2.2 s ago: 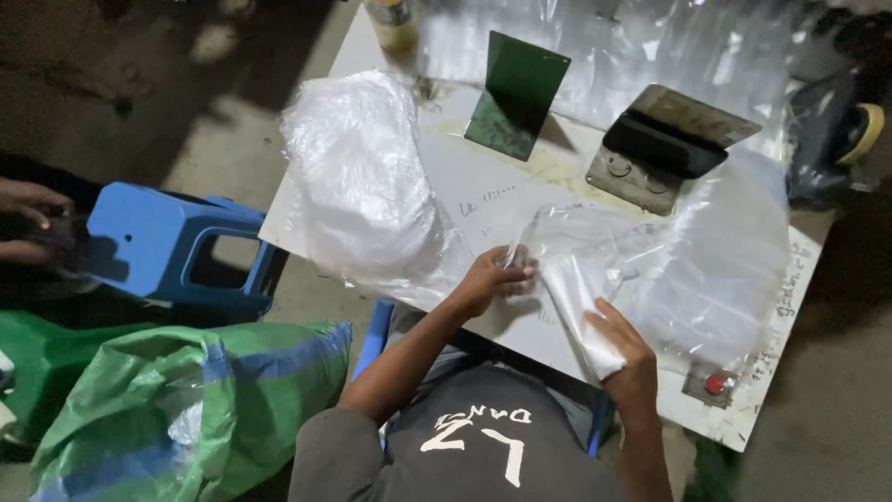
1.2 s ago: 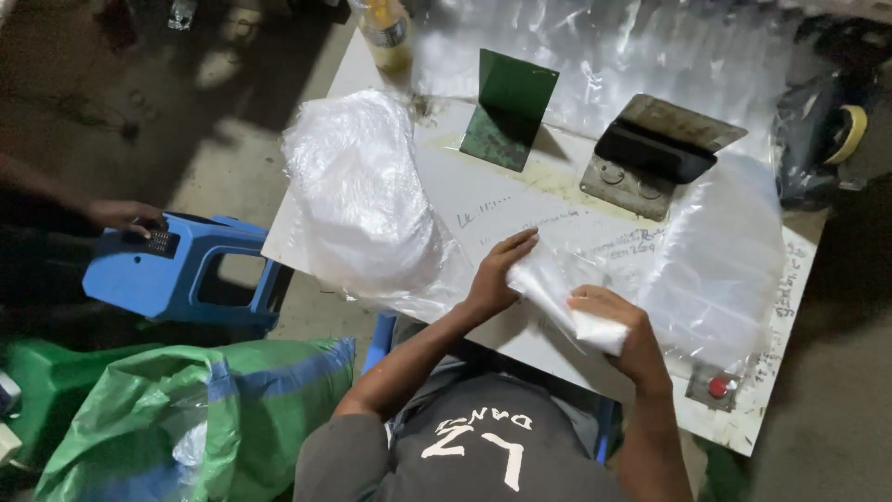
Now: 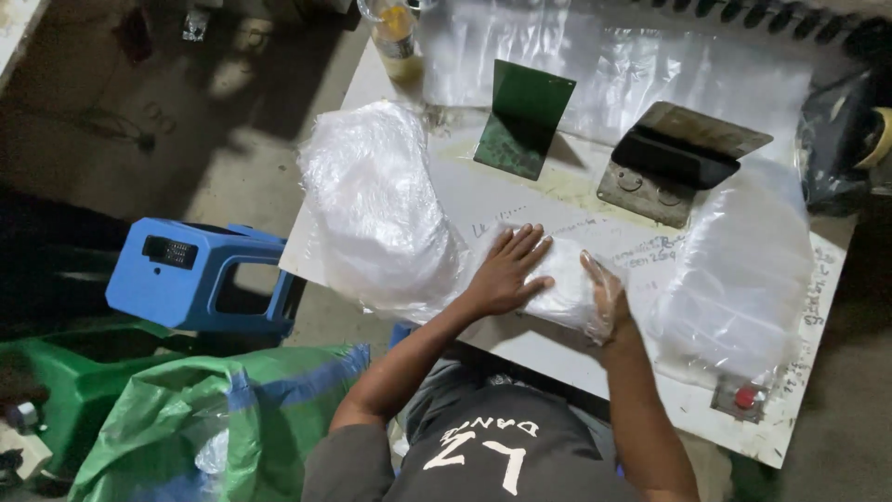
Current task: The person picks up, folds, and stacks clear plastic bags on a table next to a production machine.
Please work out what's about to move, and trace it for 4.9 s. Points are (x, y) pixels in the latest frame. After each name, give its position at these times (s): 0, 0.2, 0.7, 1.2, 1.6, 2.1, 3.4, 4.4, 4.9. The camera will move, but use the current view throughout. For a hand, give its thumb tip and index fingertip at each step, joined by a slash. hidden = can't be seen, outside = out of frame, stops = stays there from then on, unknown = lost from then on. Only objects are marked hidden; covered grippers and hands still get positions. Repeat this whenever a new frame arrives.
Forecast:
folded bundle of clear plastic bags: (555, 279) (554, 264) (576, 260) (564, 267) (564, 267) (564, 267) (564, 267) (547, 282) (541, 310)
stack of clear plastic bags: (736, 276) (736, 276) (736, 276) (736, 278) (734, 283) (606, 388) (557, 297) (550, 276) (548, 298)
single clear plastic wrapper bag: (564, 283) (567, 266) (594, 264) (581, 269) (581, 269) (581, 269) (581, 269) hidden hidden
left hand: (554, 282)/(551, 241) (563, 267)/(553, 226) (545, 261)/(544, 225) (523, 260)/(519, 236) (624, 321)/(585, 245) (570, 417)/(576, 396) (514, 287)/(518, 274) (540, 265)/(509, 224) (523, 297)/(513, 265)
right hand: (585, 270)/(566, 254) (665, 245)/(673, 226) (537, 261)/(575, 221) (755, 268)/(832, 255) (731, 280)/(768, 286) (662, 404)/(697, 354) (584, 312)/(579, 294) (578, 278)/(592, 264) (556, 315)/(556, 301)

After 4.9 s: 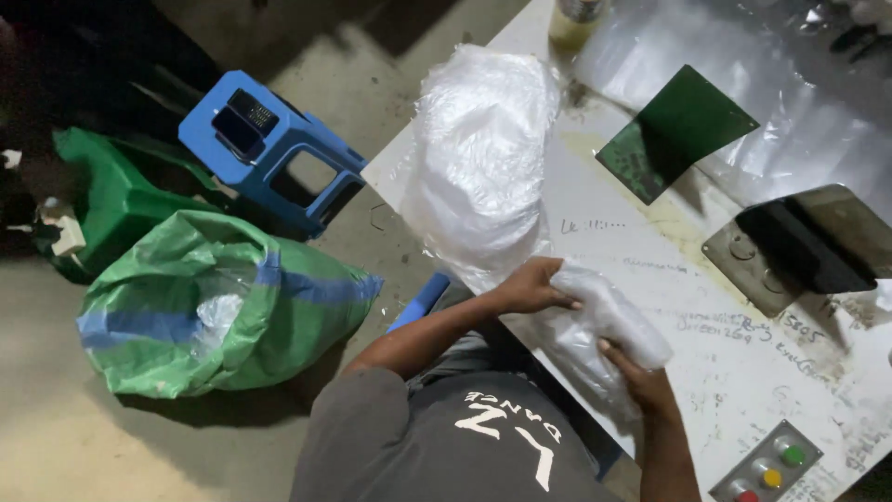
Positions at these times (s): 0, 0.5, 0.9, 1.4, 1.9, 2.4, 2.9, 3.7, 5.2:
folded bundle of clear plastic bags: (602, 332) (599, 350) (835, 468) (703, 406) (625, 352) (667, 379) (642, 330) (640, 329) (604, 393)
stack of clear plastic bags: (606, 323) (593, 347) (824, 465) (689, 402) (614, 349) (654, 375) (630, 327) (627, 327) (593, 389)
single clear plastic wrapper bag: hidden (484, 187) (667, 346) (690, 345) (643, 335) (663, 358) (633, 333) (634, 331) (593, 389)
left hand: (583, 311)/(586, 277) (488, 213)/(480, 217) (666, 311)/(671, 341) (618, 300)/(614, 308) (599, 331)/(596, 322) (608, 308)/(642, 304) (662, 379)/(661, 378) (616, 384)/(636, 360) (616, 354)/(604, 336)
right hand: (606, 342)/(609, 329) (592, 362)/(602, 335) (795, 481)/(807, 481) (687, 428)/(703, 406) (624, 375)/(640, 363) (660, 374)/(663, 346) (632, 381)/(647, 348) (729, 346)/(742, 323) (633, 363)/(646, 365)

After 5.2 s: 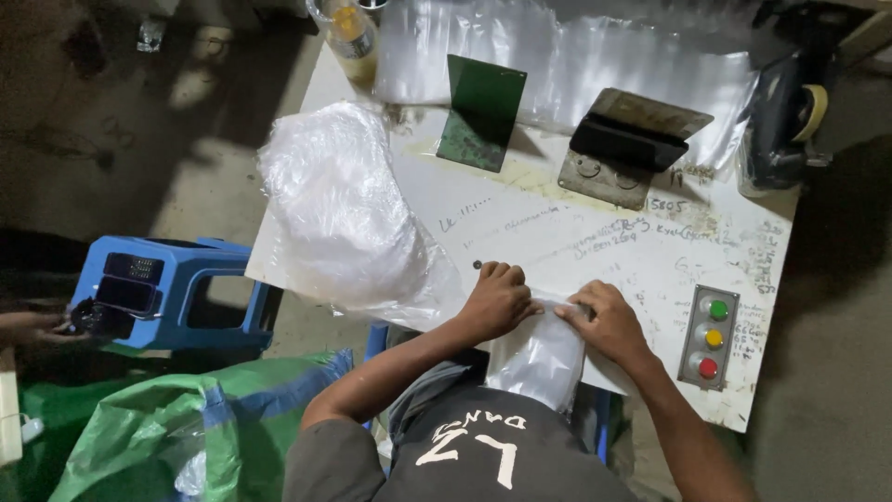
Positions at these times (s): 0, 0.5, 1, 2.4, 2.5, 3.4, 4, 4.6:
folded bundle of clear plastic bags: (538, 351) (529, 315) (495, 269) (843, 415) outside hidden hidden hidden
stack of clear plastic bags: (538, 351) (529, 315) (495, 269) (843, 415) outside hidden hidden hidden
single clear plastic wrapper bag: (538, 351) (529, 315) (495, 269) (843, 415) outside hidden hidden hidden
left hand: (540, 310)/(524, 301) (527, 298)/(522, 296) (489, 293)/(486, 279) (572, 328)/(577, 318) (580, 337)/(582, 331) (553, 344)/(527, 355) (518, 350)/(504, 356) (373, 114)/(385, 127)
right hand: (555, 311)/(569, 305) (783, 211)/(780, 204) (838, 135)/(819, 150) (811, 418)/(828, 435) outside (863, 419)/(840, 418) (470, 280)/(490, 293) (732, 192)/(742, 192)

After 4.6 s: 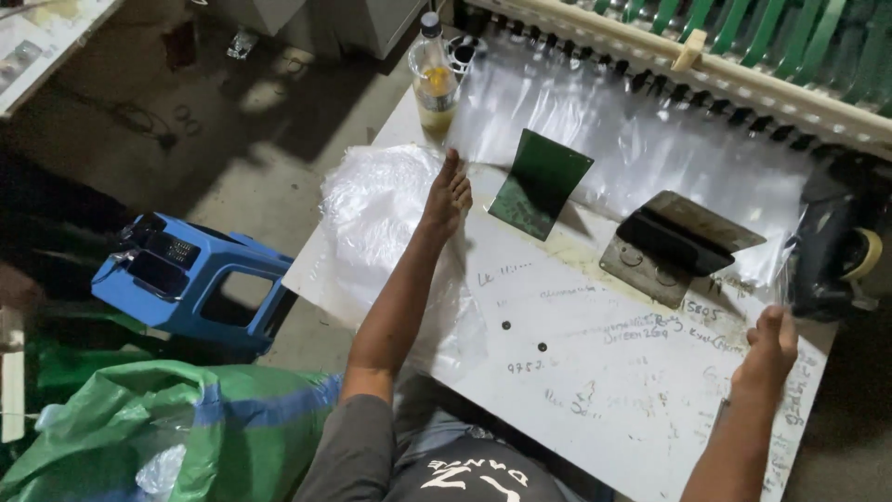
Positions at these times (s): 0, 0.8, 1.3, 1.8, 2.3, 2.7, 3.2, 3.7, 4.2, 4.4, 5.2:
stack of clear plastic bags: (544, 112) (547, 111) (538, 87) (555, 350) (625, 273) (578, 341) (552, 358) (555, 367) (554, 373) (538, 382) (587, 389)
stack of clear plastic bags: (718, 179) (704, 177) (771, 297) (720, 359) stops
single clear plastic wrapper bag: hidden hidden hidden hidden hidden hidden hidden hidden (386, 251) (376, 263) (574, 331)
left hand: (452, 155)/(454, 167) (522, 105)/(514, 112) (515, 144)/(510, 138) (548, 311)/(517, 309) (581, 309)/(571, 302) (505, 352)/(528, 357) (534, 316)/(526, 290) (551, 346)/(546, 325) (374, 276)/(369, 279) (415, 289)/(412, 291) (525, 328)/(523, 325)
right hand: (776, 307)/(781, 308) (720, 224)/(736, 220) (782, 349)/(792, 332) (650, 365)/(597, 341) (633, 313)/(642, 298) (593, 371)/(591, 359) (552, 387)/(558, 351) (551, 414)/(554, 374) (545, 402)/(549, 354) (553, 408)/(560, 365) (591, 405)/(590, 381)

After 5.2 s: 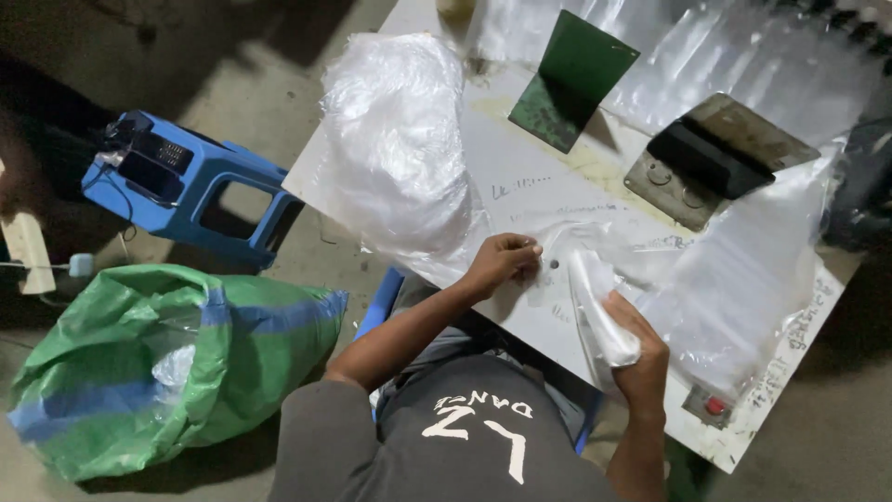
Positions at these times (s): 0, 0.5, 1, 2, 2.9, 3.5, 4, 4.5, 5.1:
stack of clear plastic bags: (602, 310) (592, 301) (617, 298) (566, 244) (595, 242) (567, 251) stops
stack of clear plastic bags: (742, 286) (742, 286) (742, 286) (742, 286) (742, 286) (728, 294) (680, 337) (536, 387) (512, 356)
single clear plastic wrapper bag: (592, 254) (605, 283) (624, 286) (581, 263) (603, 250) (576, 246) stops
left hand: (540, 250)/(536, 248) (563, 267)/(558, 264) (558, 272)/(589, 260) (568, 260)/(586, 242) (550, 236)/(558, 199) (529, 240)/(524, 204) (650, 345)/(661, 277) (537, 371)/(527, 376) (494, 283)/(536, 343)
right hand: (603, 326)/(606, 302) (600, 301)/(615, 283) (599, 305)/(606, 285) (599, 231)/(569, 224) (542, 230)/(580, 195) (821, 274)/(820, 273) (677, 372)/(677, 348) (564, 384)/(516, 346) (538, 371)/(535, 354)

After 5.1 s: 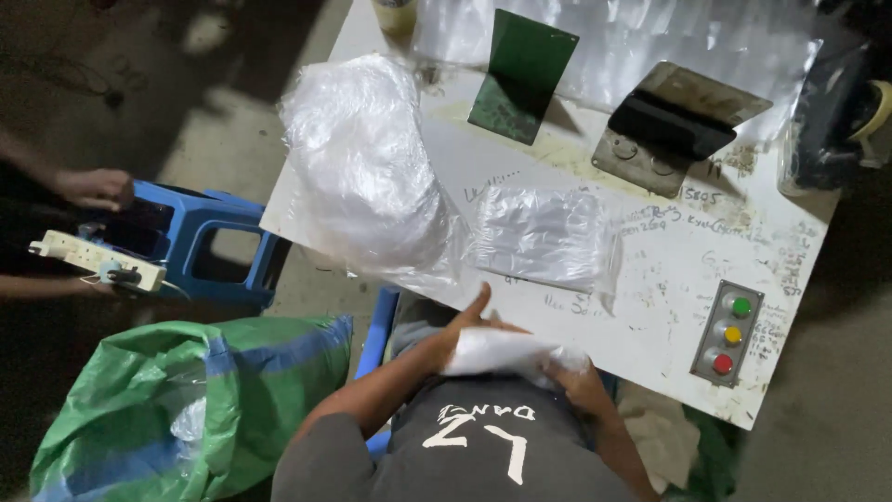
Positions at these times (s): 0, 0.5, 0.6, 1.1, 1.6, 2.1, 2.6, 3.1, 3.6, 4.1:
stack of clear plastic bags: (541, 237) (541, 237) (541, 237) (535, 249) (539, 244) (528, 294) (546, 296) (546, 301) (713, 302) (598, 311)
stack of clear plastic bags: (513, 354) (543, 236) (543, 235) (550, 246) (541, 241) (531, 294) (548, 296) (547, 299) (712, 302) (597, 311)
single clear plastic wrapper bag: hidden hidden hidden hidden hidden hidden (365, 185) (366, 181) (591, 278) (551, 279)
left hand: (482, 285)/(532, 337) (504, 242)/(497, 222) (502, 237)/(486, 204) (523, 236)/(520, 202) (524, 235)/(505, 198) (446, 245)/(442, 233) (410, 214)/(406, 221) (350, 202)/(348, 209) (577, 245)/(576, 259) (518, 270)/(518, 255)
right hand: (541, 365)/(535, 349) (566, 271)/(586, 244) (574, 254)/(606, 227) (525, 236)/(552, 207) (562, 240)/(565, 227) (563, 313)/(545, 265) (555, 317)/(559, 286) (562, 311)/(558, 291) (702, 315)/(734, 335) (609, 352)/(606, 315)

